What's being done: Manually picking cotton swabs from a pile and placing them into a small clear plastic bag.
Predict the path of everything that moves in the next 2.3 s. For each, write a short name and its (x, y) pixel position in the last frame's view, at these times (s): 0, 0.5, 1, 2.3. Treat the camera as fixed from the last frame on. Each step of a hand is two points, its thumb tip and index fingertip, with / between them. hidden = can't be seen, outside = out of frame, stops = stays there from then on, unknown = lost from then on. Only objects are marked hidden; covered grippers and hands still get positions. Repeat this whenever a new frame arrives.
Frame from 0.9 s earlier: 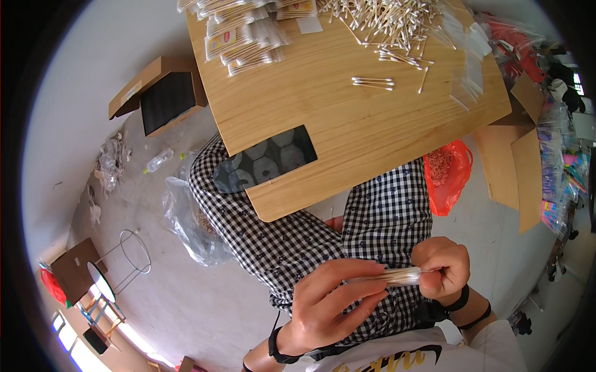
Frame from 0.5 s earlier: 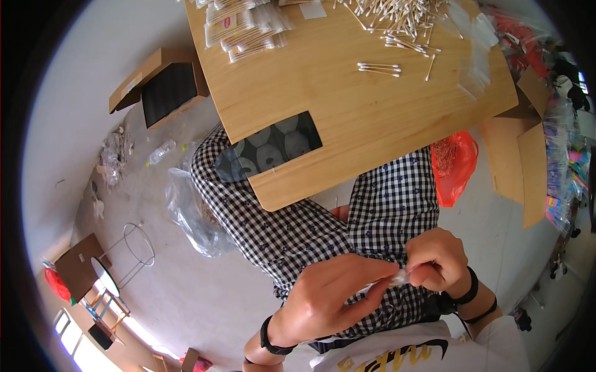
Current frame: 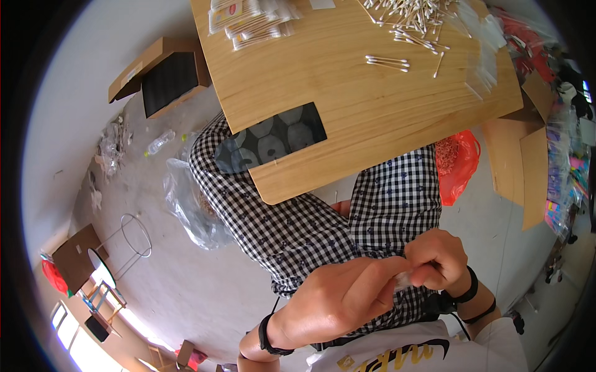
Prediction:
small clear plastic bag: (404, 279) (413, 274) (418, 273) (410, 279)
left hand: (384, 284)/(397, 265) (385, 286)/(392, 273) (384, 291)/(395, 278) (390, 293)/(391, 281)
right hand: (399, 290)/(409, 267) (412, 283)/(420, 260) (419, 297)/(426, 267) (408, 305)/(417, 282)

